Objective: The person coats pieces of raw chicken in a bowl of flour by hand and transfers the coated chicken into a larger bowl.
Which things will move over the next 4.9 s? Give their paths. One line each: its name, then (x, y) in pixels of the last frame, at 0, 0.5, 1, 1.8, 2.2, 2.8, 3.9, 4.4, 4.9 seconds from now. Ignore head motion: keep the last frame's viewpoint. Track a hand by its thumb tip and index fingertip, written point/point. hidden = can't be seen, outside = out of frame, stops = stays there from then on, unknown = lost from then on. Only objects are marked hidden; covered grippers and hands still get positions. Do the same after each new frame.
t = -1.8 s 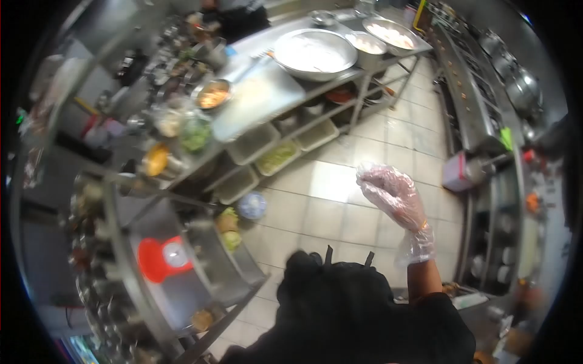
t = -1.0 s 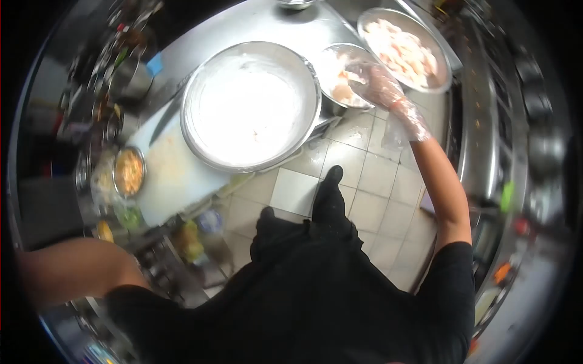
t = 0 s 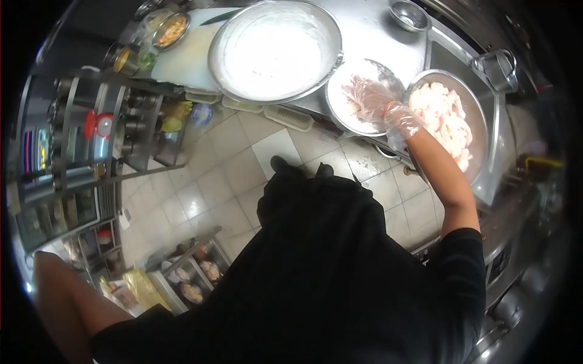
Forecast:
handful of chicken pieces: (359, 98) (366, 99) (369, 104) (366, 106) (368, 108) (374, 100) (289, 53) (273, 69) (273, 69)
left hand: outside/(233, 362) outside (150, 230)/(135, 171) (139, 109)/(152, 58) (225, 148)/(226, 139) (238, 154)/(240, 151) (227, 153)/(229, 151) (234, 152)/(236, 151) (252, 167)/(254, 165)
right hand: (359, 106)/(348, 88) (366, 99)/(357, 81) (365, 96)/(364, 95) (361, 93)/(365, 68) (359, 93)/(364, 70) (364, 93)/(362, 71) (272, 25)/(274, 14) (431, 83)/(447, 76) (439, 137)/(449, 121)

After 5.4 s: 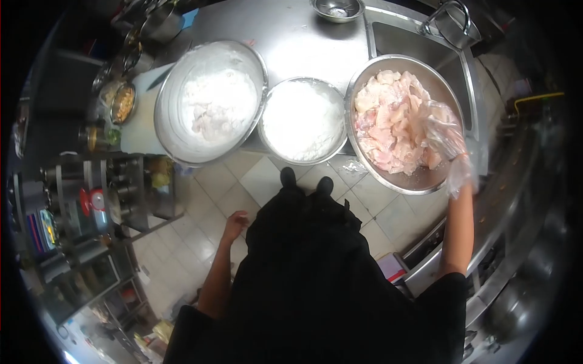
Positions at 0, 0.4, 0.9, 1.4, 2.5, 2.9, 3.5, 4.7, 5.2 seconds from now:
handful of chicken pieces: (421, 126) (301, 118) (293, 122) (287, 124) (293, 117) (312, 125) (311, 124) (303, 122) (296, 103)
left hand: (244, 219)/(246, 214) (242, 218)/(243, 215) (227, 215)/(229, 212) (225, 198)/(227, 195) (227, 200)/(229, 197) (229, 203)/(230, 200) stops
right hand: (424, 128)/(425, 114) (308, 113)/(306, 97) (283, 125)/(287, 103) (283, 128)/(286, 99) (293, 121)/(289, 100) (301, 127)/(301, 108) (298, 131)/(292, 107) (293, 126)/(286, 102) (285, 100)/(297, 86)

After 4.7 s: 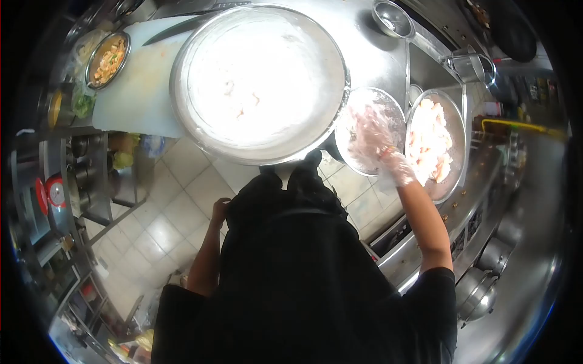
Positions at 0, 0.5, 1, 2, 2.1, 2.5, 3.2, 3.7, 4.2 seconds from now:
handful of chicken pieces: (366, 131) (391, 122) (260, 78) hidden hidden hidden hidden hidden hidden
small chicken piece: hidden hidden hidden (361, 130) (377, 126) (317, 76) hidden hidden hidden
left hand: (231, 202)/(231, 199) (231, 200)/(231, 195) (223, 200)/(223, 196) (230, 203)/(231, 199) (229, 208)/(230, 204) (230, 199)/(230, 195) (234, 197)/(233, 192) (262, 215)/(262, 209) (293, 246)/(294, 239)
right hand: (359, 133)/(357, 107) (390, 118)/(392, 105) (321, 45)/(320, 29) (355, 127)/(354, 120) (368, 122)/(368, 115) (377, 88)/(377, 57) (359, 144)/(359, 136) (411, 136)/(407, 103) (447, 153)/(452, 129)

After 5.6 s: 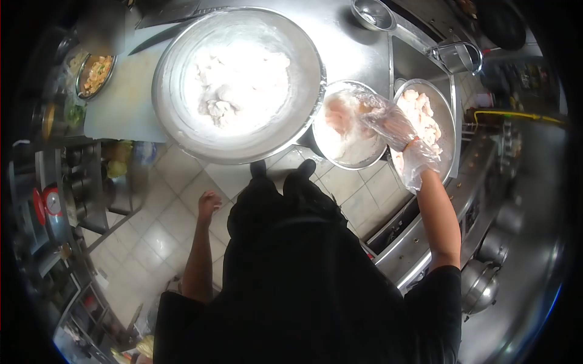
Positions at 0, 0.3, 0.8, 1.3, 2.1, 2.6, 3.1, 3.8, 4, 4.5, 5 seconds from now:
handful of chicken pieces: (344, 115) (336, 116) (345, 118) (345, 124) (339, 117) (339, 117) (344, 122) (346, 125) (351, 122) (261, 83) (220, 97)
left hand: (216, 197)/(216, 193) (224, 207)/(225, 204) (210, 198)/(211, 195) (218, 198)/(220, 193) (221, 199)/(223, 195) (218, 200)/(219, 197) (216, 201)/(217, 196) (220, 204)/(221, 200) (221, 206)/(221, 203) (217, 203)/(218, 199) (227, 209)/(228, 207)
right hand: (363, 115)/(362, 102) (365, 117)/(365, 101) (350, 120)/(346, 102) (348, 121)/(347, 111) (352, 129)/(351, 95) (351, 126)/(349, 99) (345, 129)/(344, 103) (329, 124)/(332, 112) (341, 119)/(340, 108) (282, 51)/(286, 29) (429, 120)/(434, 106)

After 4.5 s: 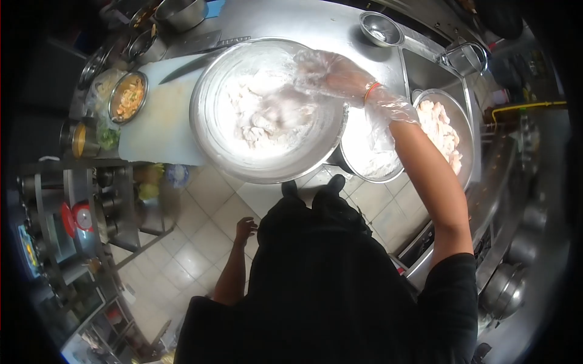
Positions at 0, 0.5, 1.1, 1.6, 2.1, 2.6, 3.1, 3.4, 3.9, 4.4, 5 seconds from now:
handful of chicken pieces: (288, 107) (250, 122) hidden hidden hidden hidden hidden hidden hidden hidden hidden
handful of chicken pieces: hidden hidden (423, 151) (442, 150) (376, 148) (368, 150) (369, 155) (372, 146) (367, 149) (366, 150) (370, 153)
left hand: (252, 222)/(253, 219) (262, 228)/(263, 225) (309, 232)/(308, 226) (305, 251)/(303, 247) (278, 240)/(277, 236) (252, 263)/(252, 261) (255, 251)/(255, 247) (253, 256)/(253, 252) (257, 251)/(257, 247) stops
right hand: (309, 81)/(309, 59) (444, 128)/(447, 114) (428, 168)/(421, 149) (448, 147)/(444, 144) (383, 153)/(372, 134) (354, 159)/(351, 141) (356, 166)/(353, 142) (367, 149)/(364, 129) (354, 145)/(354, 130) (349, 154)/(352, 132) (360, 155)/(353, 138)

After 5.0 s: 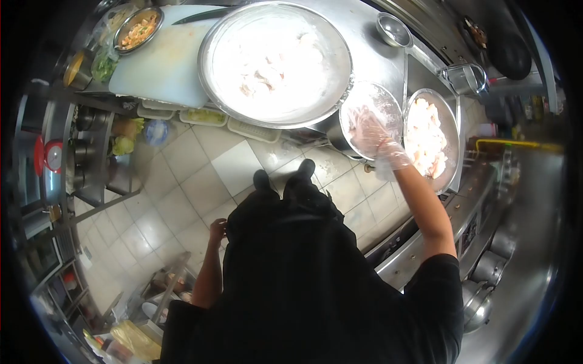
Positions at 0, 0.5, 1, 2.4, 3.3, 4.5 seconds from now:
handful of chicken pieces: (366, 127) (364, 122) (370, 127) (309, 79) stops
handful of chicken pieces: hidden hidden hidden (438, 159) (446, 156) (363, 126)
left hand: (226, 223)/(226, 219) (224, 221)/(224, 217) (220, 213)/(220, 209) (253, 210)/(253, 206) (283, 239)/(282, 235) (233, 208)/(232, 205)
right hand: (356, 127)/(353, 109) (383, 124)/(382, 103) (365, 122)/(365, 107) (440, 167)/(440, 146) (447, 151)/(442, 147) (374, 118)/(373, 97)

